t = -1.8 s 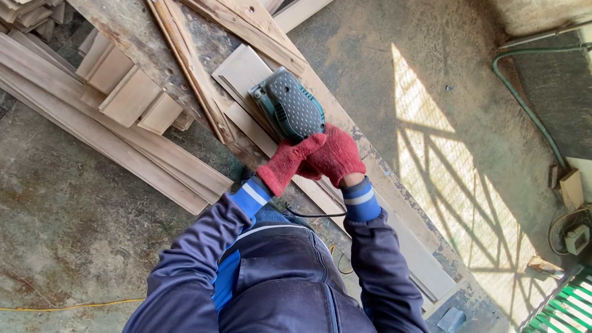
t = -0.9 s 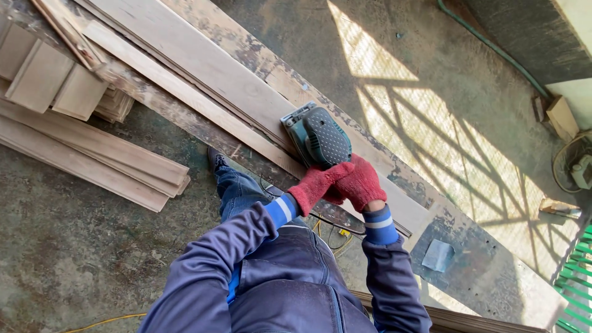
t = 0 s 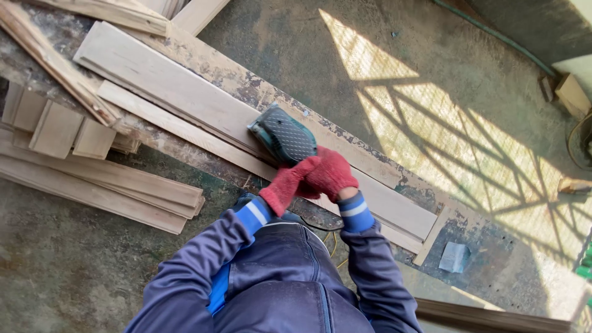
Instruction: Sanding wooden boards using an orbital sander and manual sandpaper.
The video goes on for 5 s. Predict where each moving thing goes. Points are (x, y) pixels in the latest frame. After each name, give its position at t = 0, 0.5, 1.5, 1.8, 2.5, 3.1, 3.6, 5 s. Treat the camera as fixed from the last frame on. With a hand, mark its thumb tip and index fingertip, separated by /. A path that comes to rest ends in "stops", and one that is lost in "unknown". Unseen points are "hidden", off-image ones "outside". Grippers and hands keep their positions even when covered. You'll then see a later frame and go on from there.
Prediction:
teal orbital sander: (285, 137) (267, 135) (415, 204) (404, 199) (332, 144) (354, 170) (424, 205) (410, 197)
left hand: (319, 158)/(317, 167) (297, 157)/(299, 158) (451, 230)/(433, 238) (441, 225)/(424, 234) (368, 158)/(362, 173) (405, 190)/(387, 193) (458, 231)/(443, 244) (432, 227)/(408, 227)
right hand: (305, 163)/(308, 158) (287, 158)/(293, 158) (433, 239)/(434, 234) (428, 226)/(426, 229) (350, 164)/(354, 161) (373, 191)/(374, 184) (448, 236)/(445, 229) (440, 227)/(429, 224)

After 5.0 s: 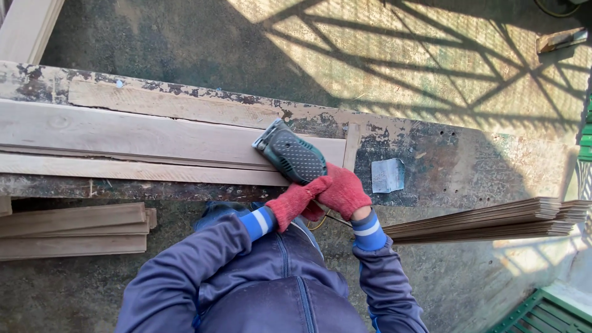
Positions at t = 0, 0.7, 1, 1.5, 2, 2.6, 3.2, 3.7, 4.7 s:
teal orbital sander: (293, 155) (333, 157) (288, 159) (209, 151) (101, 134) (26, 136) (180, 148) (287, 174) (447, 179)
left hand: (328, 179)/(320, 185) (376, 183)/(367, 194) (339, 173)/(338, 191) (280, 159)/(283, 178) (181, 136)/(199, 151) (95, 146)/(125, 138) (239, 151)/(246, 161) (331, 180)/(331, 187) (283, 185)/(286, 198)
right hand: (318, 180)/(316, 178) (361, 181)/(363, 182) (322, 179)/(332, 177) (250, 175)/(266, 164) (158, 145)/(182, 140) (116, 143)/(134, 132) (225, 157)/(234, 155) (321, 186)/(320, 184) (432, 192)/(440, 199)

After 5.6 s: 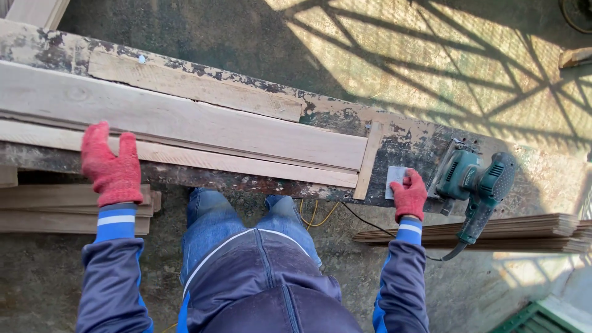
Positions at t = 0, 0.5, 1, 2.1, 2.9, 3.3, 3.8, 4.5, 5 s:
blue-grey sandpaper piece: (399, 181) (356, 132) (324, 133) (365, 157) (261, 120) (358, 137) (371, 150) (279, 141) (74, 116)
left hand: (127, 136)/(105, 125) (116, 112)/(68, 81) (113, 110)/(65, 80) (111, 109)/(68, 79) (112, 106)/(69, 79) (110, 107)/(65, 77) (111, 106)/(66, 77) (134, 111)/(104, 83) outside
right hand: (395, 185)/(409, 169) (330, 133)/(357, 121) (295, 144)/(317, 127) (345, 152)/(369, 145) (228, 150)/(253, 119) (328, 139)/(354, 128) (351, 149)/(370, 139) (279, 142)/(296, 124) (89, 137)/(96, 105)

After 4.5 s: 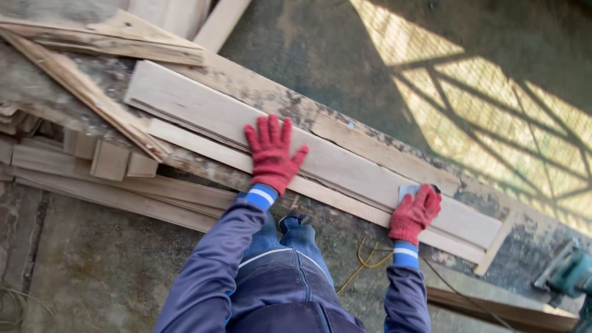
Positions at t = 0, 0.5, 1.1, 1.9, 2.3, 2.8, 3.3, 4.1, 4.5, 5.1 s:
blue-grey sandpaper piece: (415, 196) (276, 150) (351, 173) (188, 105) (106, 82) (112, 71) (278, 145) (222, 117) (110, 84) (124, 88)
long pale grooved wooden board: (314, 156) (314, 156) (300, 156) (272, 134) (276, 136) (286, 138) (269, 135) (283, 128) (286, 150) (291, 148)
left hand: (307, 149)/(287, 120) (173, 92)/(152, 79) (132, 120)/(124, 78) (56, 52)/(130, 62) (107, 93)/(103, 59) (97, 74)/(135, 69) (89, 61)/(130, 77) (72, 56)/(123, 70) (78, 76)/(135, 78) (133, 117)/(129, 93)
right hand: (402, 192)/(421, 180) (261, 161)/(272, 135) (337, 176)/(356, 156) (167, 124)/(185, 85) (87, 102)/(101, 58) (76, 92)/(92, 49) (255, 154)/(270, 127) (201, 135)/(211, 103) (93, 104)/(104, 59) (106, 97)/(123, 54)

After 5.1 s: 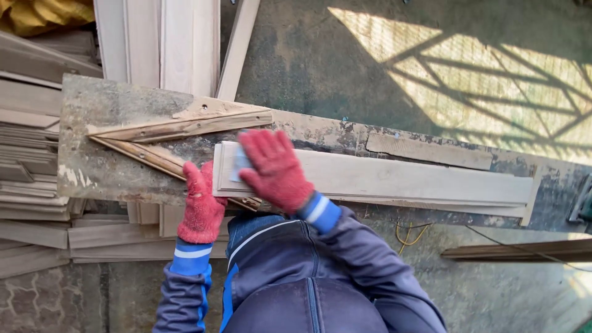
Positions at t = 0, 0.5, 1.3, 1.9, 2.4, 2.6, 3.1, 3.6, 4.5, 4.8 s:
blue-grey sandpaper piece: (250, 161) (243, 166) (240, 167) (235, 160) (308, 172) (279, 163) (306, 162) (319, 173) (373, 182) (337, 185)
long pale grooved wooden board: (377, 180) (381, 189) (381, 185) (372, 186) (367, 184) (363, 183) (368, 176) (365, 183) (373, 182) (373, 182)
left hand: (230, 178)/(221, 157) (182, 164)/(233, 150) (241, 180)/(229, 155) (203, 142)/(234, 139) (189, 150)/(226, 148) (184, 149)/(225, 145) (175, 151)/(216, 145) (221, 187)/(222, 170) (274, 162)/(255, 145) (275, 161)/(256, 143)
right hand: (238, 172)/(244, 133) (233, 186)/(226, 148) (225, 181)/(228, 144) (221, 176)/(226, 138) (289, 183)/(298, 151) (264, 175)/(269, 143) (292, 167)/(297, 139) (306, 179)/(311, 154) (358, 185)/(368, 165) (325, 195)/(327, 172)

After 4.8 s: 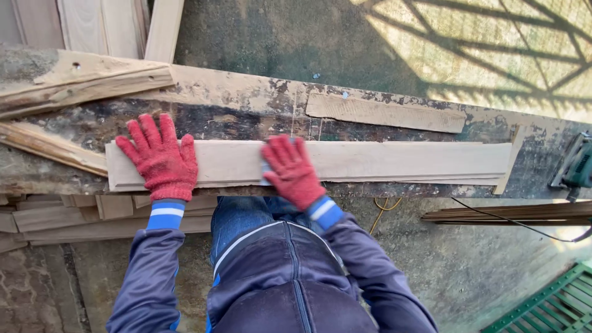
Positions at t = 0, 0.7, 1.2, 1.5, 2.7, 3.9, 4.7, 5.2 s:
blue-grey sandpaper piece: (276, 162) (317, 163) (244, 155) (298, 156) (430, 158) (351, 156) (415, 164) (404, 160)
left hand: (190, 137)/(164, 116) (193, 134)/(167, 110) (191, 135)/(173, 122) (190, 134)/(167, 117) (289, 125)/(261, 106) (294, 122)/(274, 101) (288, 118)/(269, 91) (355, 123)/(330, 104)
right hand: (263, 175)/(262, 146) (299, 176)/(304, 149) (232, 171)/(231, 142) (283, 162)/(290, 137) (414, 158)/(424, 137) (335, 169)/(341, 142) (396, 172)/(406, 148) (386, 171)/(392, 147)

